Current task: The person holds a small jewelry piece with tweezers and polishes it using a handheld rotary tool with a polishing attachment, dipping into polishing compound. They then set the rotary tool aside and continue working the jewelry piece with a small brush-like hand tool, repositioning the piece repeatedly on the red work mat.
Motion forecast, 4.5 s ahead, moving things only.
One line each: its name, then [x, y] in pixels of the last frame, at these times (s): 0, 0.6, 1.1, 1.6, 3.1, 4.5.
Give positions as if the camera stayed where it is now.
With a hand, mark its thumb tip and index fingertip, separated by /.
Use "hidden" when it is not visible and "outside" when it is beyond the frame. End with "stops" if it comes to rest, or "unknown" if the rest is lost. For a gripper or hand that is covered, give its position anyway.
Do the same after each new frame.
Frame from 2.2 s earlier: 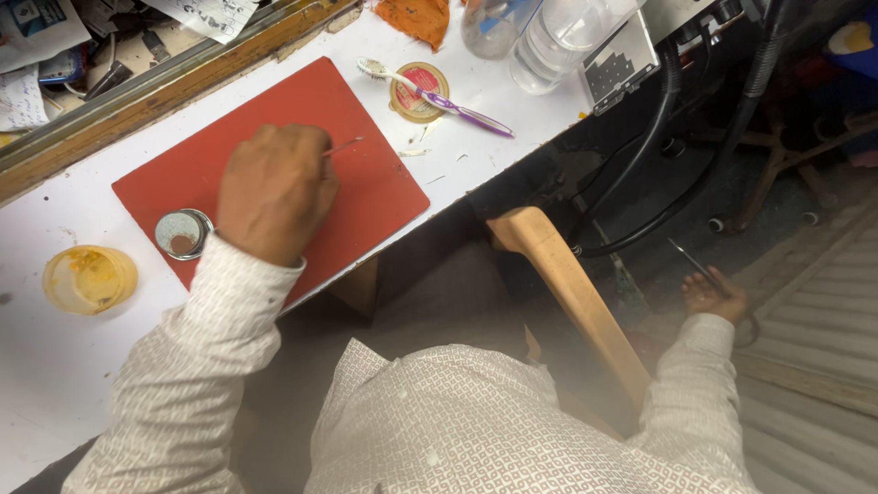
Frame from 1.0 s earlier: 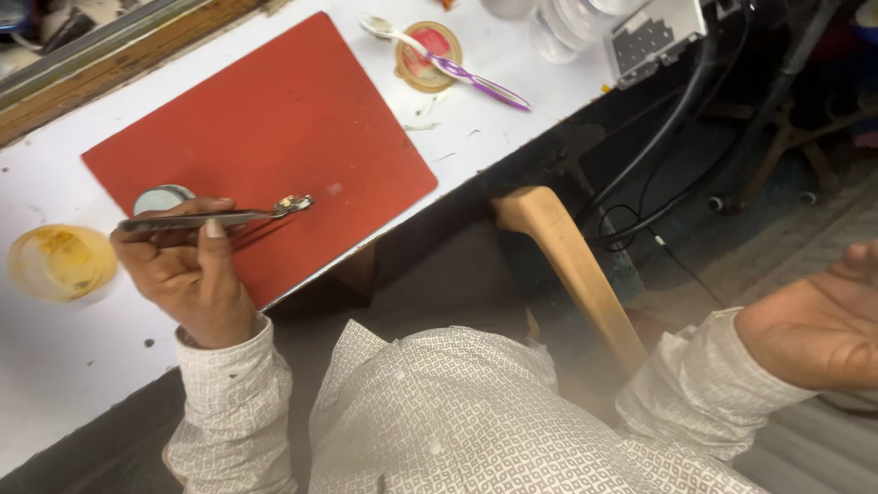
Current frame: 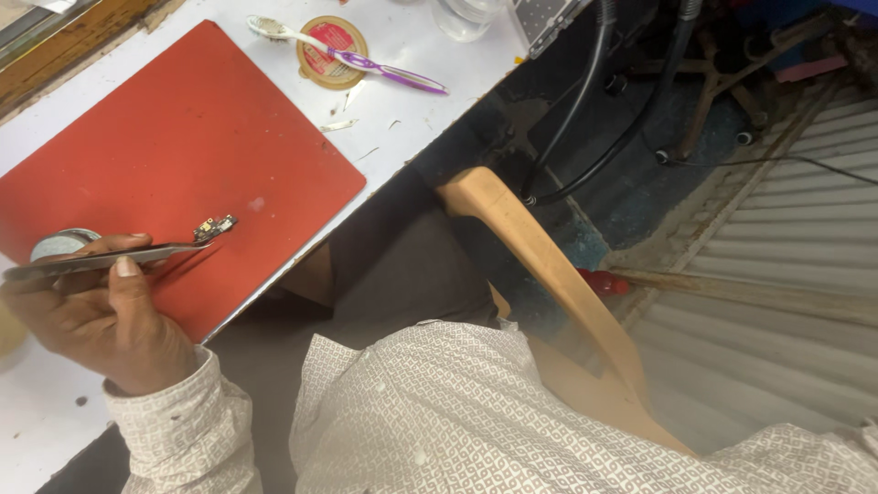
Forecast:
metal tweezers: [107, 259] [109, 254] [114, 254] [146, 243] [182, 250] [187, 252]
left hand: [127, 266]/[69, 257] [126, 266]/[72, 254] [127, 255]/[77, 255] [160, 247]/[115, 242] [201, 247]/[177, 238] [207, 244]/[181, 237]

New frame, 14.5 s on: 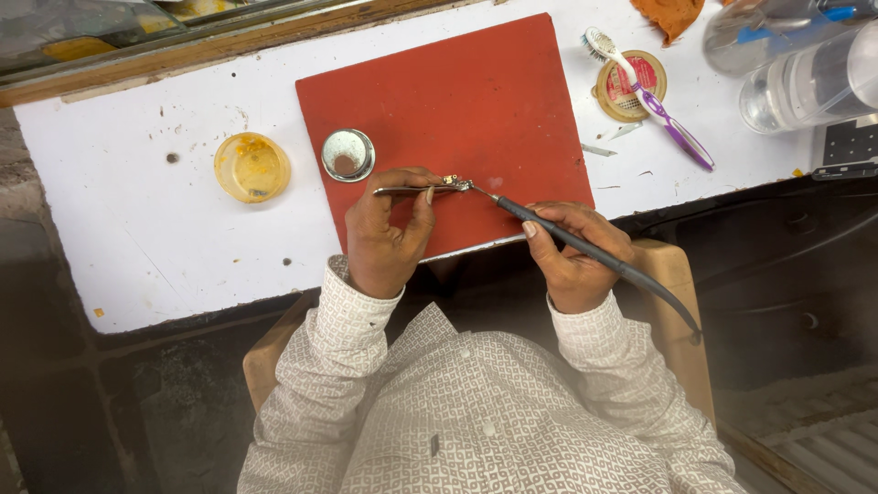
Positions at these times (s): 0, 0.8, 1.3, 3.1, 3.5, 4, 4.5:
black corded pen-shaped tool (soldering iron): [562, 235] [561, 234] [561, 232] [562, 232] [561, 232] [561, 232] [577, 224]
right hand: [530, 221]/[542, 211] [525, 219]/[538, 208] [526, 217]/[539, 207] [527, 217]/[540, 207] [526, 218]/[539, 207] [527, 216]/[540, 206] [545, 212]/[558, 200]

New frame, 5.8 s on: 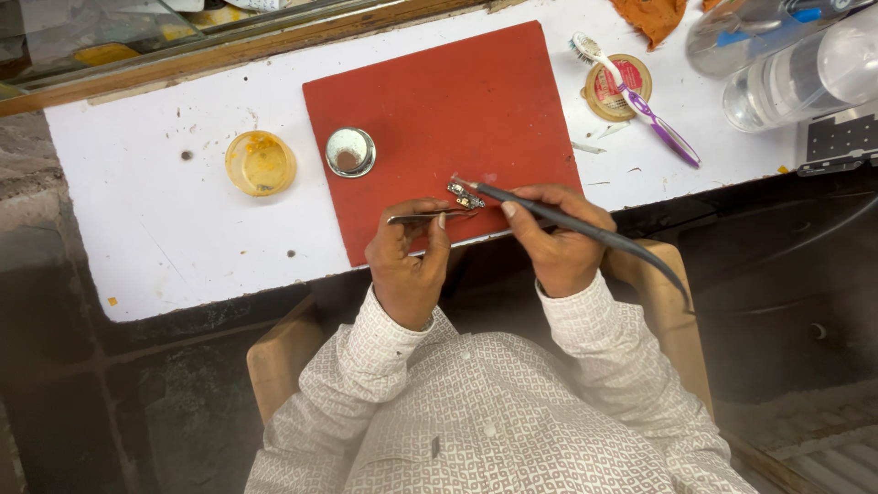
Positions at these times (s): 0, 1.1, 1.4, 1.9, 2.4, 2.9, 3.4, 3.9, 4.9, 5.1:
metal tweezers: [428, 215] [380, 204] [391, 203] stops
black corded pen-shaped tool (soldering iron): [556, 217] [548, 250] [545, 251] [542, 250] [543, 249] [544, 246] stops
left hand: [438, 221]/[428, 204] [393, 208]/[381, 195] [403, 206]/[392, 193] stops
right hand: [512, 203]/[524, 193] [513, 237]/[525, 227] [508, 237]/[520, 227] [506, 235]/[517, 227] stops

